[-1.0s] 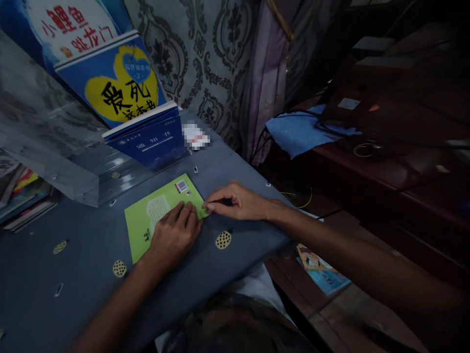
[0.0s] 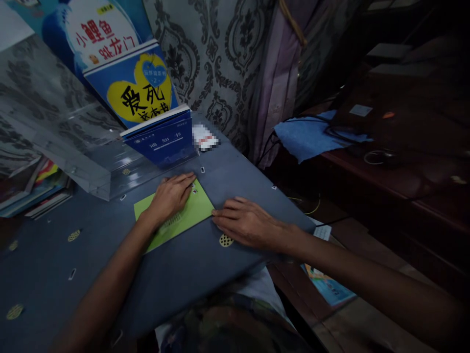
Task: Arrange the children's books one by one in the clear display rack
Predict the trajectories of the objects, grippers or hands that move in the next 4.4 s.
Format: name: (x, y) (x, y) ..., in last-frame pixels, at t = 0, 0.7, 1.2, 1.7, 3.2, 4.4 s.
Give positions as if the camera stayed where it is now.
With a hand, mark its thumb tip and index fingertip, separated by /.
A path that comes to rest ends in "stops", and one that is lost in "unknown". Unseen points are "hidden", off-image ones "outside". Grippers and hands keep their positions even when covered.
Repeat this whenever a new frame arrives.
left hand: (190, 186)/(197, 177) (167, 198)/(172, 190) (156, 211)/(152, 217) (172, 214)/(178, 203) (184, 216)/(199, 208) (200, 238)/(202, 233)

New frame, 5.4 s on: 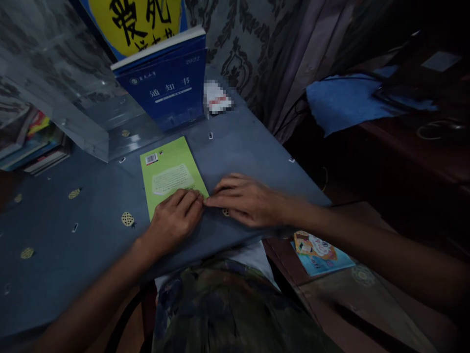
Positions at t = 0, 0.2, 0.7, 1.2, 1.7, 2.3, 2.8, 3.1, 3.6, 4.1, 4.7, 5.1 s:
green paperback with a girl on the cover: (173, 177) (173, 179) (170, 178) (167, 179) (165, 182) (169, 180) (170, 177) (165, 172) (154, 172) (186, 182) stops
left hand: (203, 205)/(203, 204) (202, 206)/(205, 201) (185, 225)/(195, 213) (153, 239)/(161, 226) (156, 236)/(160, 221) (155, 225)/(157, 212) (142, 181)/(137, 172) (144, 174)/(141, 164) (124, 177)/(123, 160) (153, 188)/(173, 177) (155, 172)/(162, 167) (158, 171)/(162, 163)
right hand: (223, 206)/(201, 209) (221, 213)/(206, 214) (224, 213)/(208, 213) (222, 215)/(203, 213) (198, 218)/(184, 201) (179, 176)/(177, 158) (179, 172)/(178, 155) (179, 164)/(183, 136) (185, 150)/(179, 145) (212, 163)/(195, 167) (165, 175)/(143, 154) (183, 159)/(164, 142)

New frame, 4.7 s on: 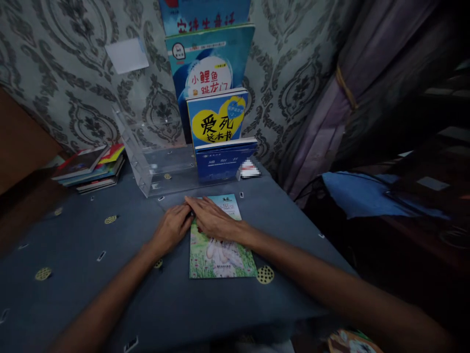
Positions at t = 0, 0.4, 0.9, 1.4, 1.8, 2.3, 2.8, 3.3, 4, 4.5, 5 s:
green paperback with a girl on the cover: (219, 233) (218, 234) (218, 236) (197, 240) (200, 239) (200, 238) (201, 239) (197, 241) (202, 239) (203, 231) (202, 231)
left hand: (191, 216)/(196, 213) (193, 216)/(197, 209) (197, 220)/(197, 207) (198, 210)/(202, 203) (232, 235)/(223, 230) (229, 229)/(223, 230) (228, 228)/(224, 230) (231, 237)/(223, 227) (201, 223)/(197, 217) (197, 219)/(192, 214) (197, 219)/(191, 214)
right hand: (198, 220)/(184, 198) (217, 211)/(204, 193) (236, 206)/(224, 187) (248, 222)/(233, 200) (251, 218)/(237, 196) (253, 216)/(239, 194) (257, 214)/(244, 193) (248, 227)/(229, 215) (237, 221)/(223, 214) (228, 206)/(213, 199) (239, 250)/(219, 245)

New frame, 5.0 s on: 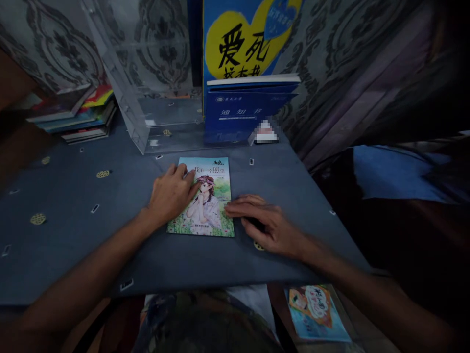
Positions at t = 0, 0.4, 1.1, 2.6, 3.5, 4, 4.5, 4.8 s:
left hand: (198, 182)/(193, 176) (227, 241)/(220, 220) (226, 228)/(219, 223) (187, 177)/(189, 163) (195, 178)/(187, 167) (187, 175)/(186, 167) stops
right hand: (242, 217)/(222, 210) (246, 219)/(228, 206) (247, 218)/(229, 205) (220, 174)/(214, 164) (224, 168)/(214, 164) (207, 175)/(199, 164) (214, 182)/(209, 159) (220, 216)/(212, 169)

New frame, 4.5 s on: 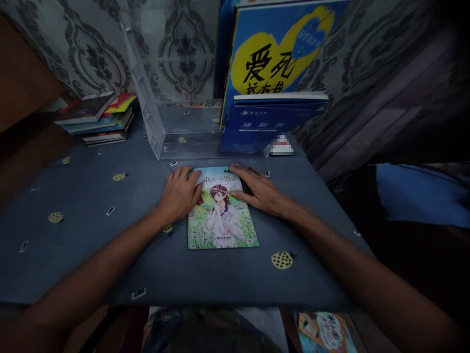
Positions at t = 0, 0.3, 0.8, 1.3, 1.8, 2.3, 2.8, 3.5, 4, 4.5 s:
left hand: (201, 183)/(201, 174) (201, 183)/(201, 175) (201, 183)/(201, 174) (204, 185)/(201, 174) (224, 210)/(225, 192) (240, 187)/(241, 176) (259, 270)/(269, 245) (197, 189)/(194, 175) (198, 189)/(194, 181) (202, 191)/(202, 181)
right hand: (229, 193)/(225, 169) (236, 229)/(229, 179) (241, 251)/(226, 190) (241, 248)/(225, 191) unknown

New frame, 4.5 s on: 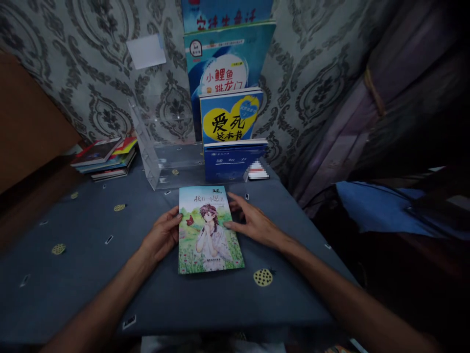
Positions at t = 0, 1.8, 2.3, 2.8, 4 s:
green paperback with a girl on the cover: (208, 227) (228, 143) (225, 135) (229, 152) (228, 157)
left hand: (188, 215)/(189, 206) (210, 140)/(210, 134) (203, 137)/(206, 130) (204, 149)/(208, 150) (204, 156)/(207, 158)
right hand: (224, 223)/(223, 193) (253, 132)/(247, 127) (248, 125)/(244, 121) (252, 143)/(246, 140) (255, 149)/(250, 150)

